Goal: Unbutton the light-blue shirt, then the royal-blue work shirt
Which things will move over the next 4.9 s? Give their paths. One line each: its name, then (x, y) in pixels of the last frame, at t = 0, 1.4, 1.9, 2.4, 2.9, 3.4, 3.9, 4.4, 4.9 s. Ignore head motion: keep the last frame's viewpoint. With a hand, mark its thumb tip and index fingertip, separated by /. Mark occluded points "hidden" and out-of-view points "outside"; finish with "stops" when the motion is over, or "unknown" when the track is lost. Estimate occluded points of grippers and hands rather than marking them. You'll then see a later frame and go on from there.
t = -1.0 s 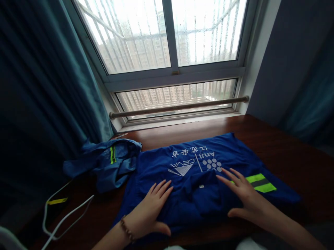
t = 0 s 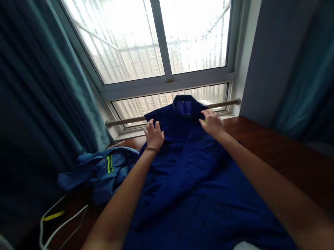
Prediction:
left hand: (164, 132)/(159, 123) (179, 149)/(175, 147) (115, 146)/(106, 147) (186, 150)/(185, 145) (188, 152)/(184, 147) (187, 151)/(187, 150) (187, 149)/(186, 150) stops
right hand: (200, 120)/(201, 113) (201, 145)/(201, 142) (210, 141)/(209, 142) (199, 152)/(198, 150) (191, 152)/(194, 157) (189, 151)/(189, 151) (188, 150)/(185, 150) (187, 150)/(187, 153) (187, 150)/(188, 153)

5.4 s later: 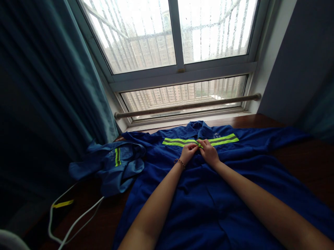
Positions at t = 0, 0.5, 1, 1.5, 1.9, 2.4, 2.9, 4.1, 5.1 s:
royal-blue work shirt with neon stripes: (204, 174) (204, 174) (205, 172) (204, 172) (204, 172) (204, 172) (204, 172) (207, 173) (198, 168)
left hand: (198, 147)/(199, 147) (199, 153)/(200, 146) (202, 149)/(200, 144) (197, 145)/(196, 145) (197, 146)/(196, 149) (197, 146)/(197, 147) (199, 147)/(201, 148) (211, 165)/(201, 164) (195, 148)/(190, 152)
right hand: (200, 147)/(198, 142) (201, 145)/(203, 147) (213, 132)/(213, 131) (199, 148)/(198, 149) (198, 149)/(196, 149) (199, 149)/(199, 152) (201, 148)/(200, 150) (214, 138)/(212, 137) (196, 156)/(194, 155)

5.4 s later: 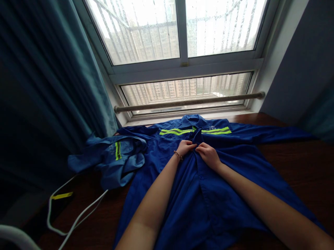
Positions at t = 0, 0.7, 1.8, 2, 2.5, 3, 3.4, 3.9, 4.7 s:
royal-blue work shirt with neon stripes: (199, 165) (199, 165) (199, 167) (199, 167) (199, 166) (199, 166) (201, 166) (196, 158) (195, 159)
left hand: (197, 145)/(191, 149) (196, 153)/(197, 149) (195, 153)/(198, 149) (196, 152)/(198, 150) (194, 153)/(198, 151) (185, 149)/(188, 148) (206, 175)/(200, 175) (195, 155)/(197, 156) (195, 152)/(193, 156)
right hand: (198, 150)/(195, 151) (198, 151)/(198, 153) (197, 151)/(196, 152) (197, 152)/(194, 152) (197, 153)/(193, 153) (207, 142)/(207, 141) (207, 142)/(207, 142) (196, 154)/(195, 155) (197, 154)/(195, 156)

